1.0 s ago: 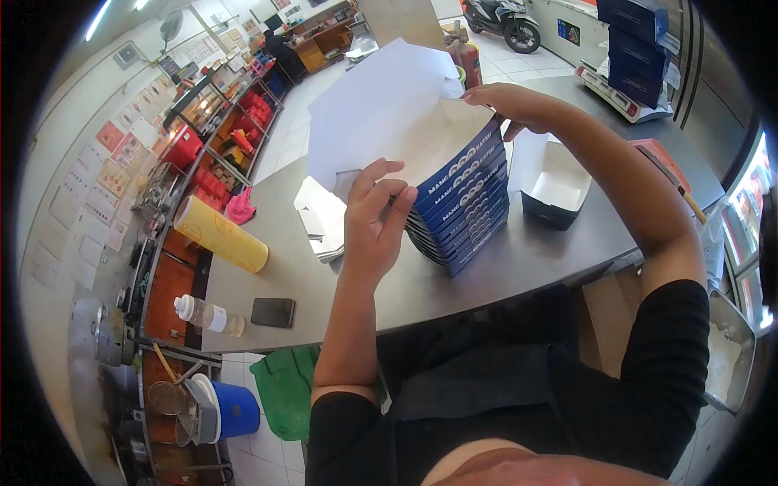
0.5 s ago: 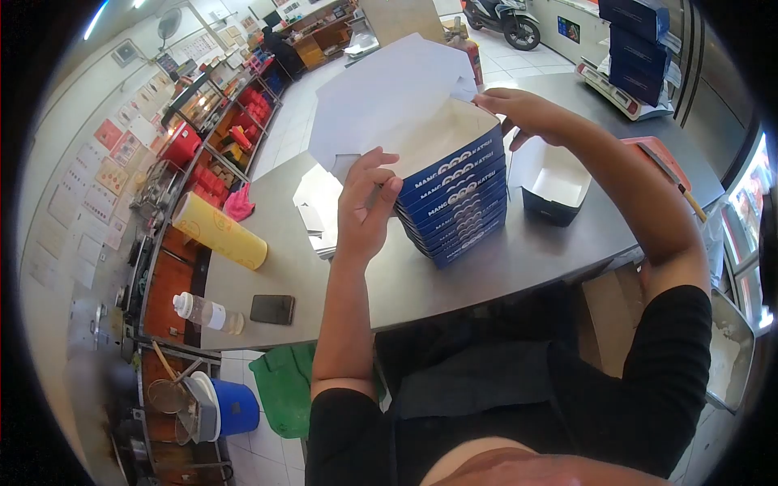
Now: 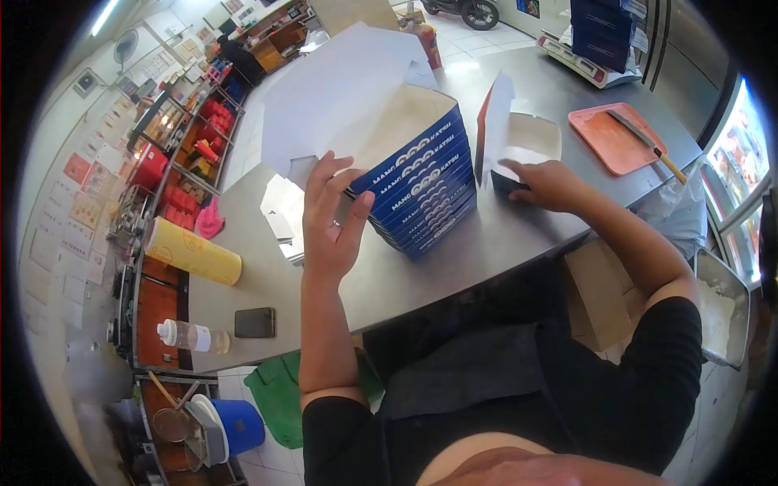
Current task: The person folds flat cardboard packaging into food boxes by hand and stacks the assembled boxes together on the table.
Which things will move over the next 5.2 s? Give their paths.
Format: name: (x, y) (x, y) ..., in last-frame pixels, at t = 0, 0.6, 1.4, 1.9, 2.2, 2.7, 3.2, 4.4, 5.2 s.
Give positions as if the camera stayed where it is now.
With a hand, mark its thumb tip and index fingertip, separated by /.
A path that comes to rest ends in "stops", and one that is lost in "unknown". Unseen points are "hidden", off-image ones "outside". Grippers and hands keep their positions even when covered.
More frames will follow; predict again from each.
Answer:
stack of nested blue food boxes: (422, 200) (346, 151) stops
blue cardboard food box with orange lid: (525, 158) (528, 140) (516, 190) (534, 180) (544, 180) (526, 192) (513, 190) (380, 224) (435, 195)
blue cardboard food box: (399, 136) (395, 134) (395, 134) hidden hidden hidden hidden (530, 119) (534, 134)
left hand: (371, 194)/(363, 173) (451, 242)/(420, 201) (523, 228)/(461, 138) (380, 144)/(425, 117) (435, 164)/(468, 144) (428, 171)/(455, 153) (486, 221)/(413, 143) (420, 276)/(308, 252) (496, 291)/(513, 293)
right hand: (513, 193)/(510, 171) (533, 116)/(528, 129) (574, 169)/(543, 182) (590, 202)/(578, 200) (578, 211)/(570, 208) (558, 228)/(546, 228) (534, 216)/(529, 211) (567, 121)/(557, 112) (464, 180)/(444, 164)

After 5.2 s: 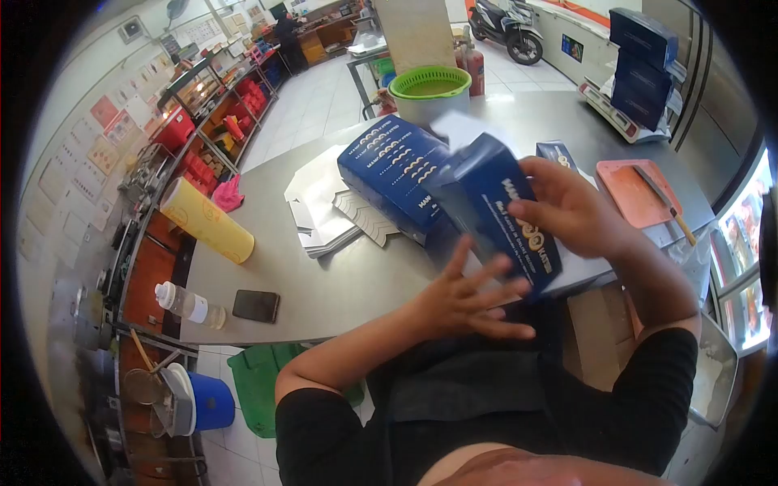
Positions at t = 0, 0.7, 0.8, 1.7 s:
blue cardboard food box with orange lid: (496, 213) (447, 187) (453, 186) (481, 173)
left hand: (510, 315)/(533, 317) (470, 251)/(465, 226) (471, 253)/(475, 229) (491, 221)/(475, 190)
right hand: (512, 205)/(494, 188) (489, 222)/(474, 182) (480, 220)/(470, 182) (510, 211)/(504, 151)

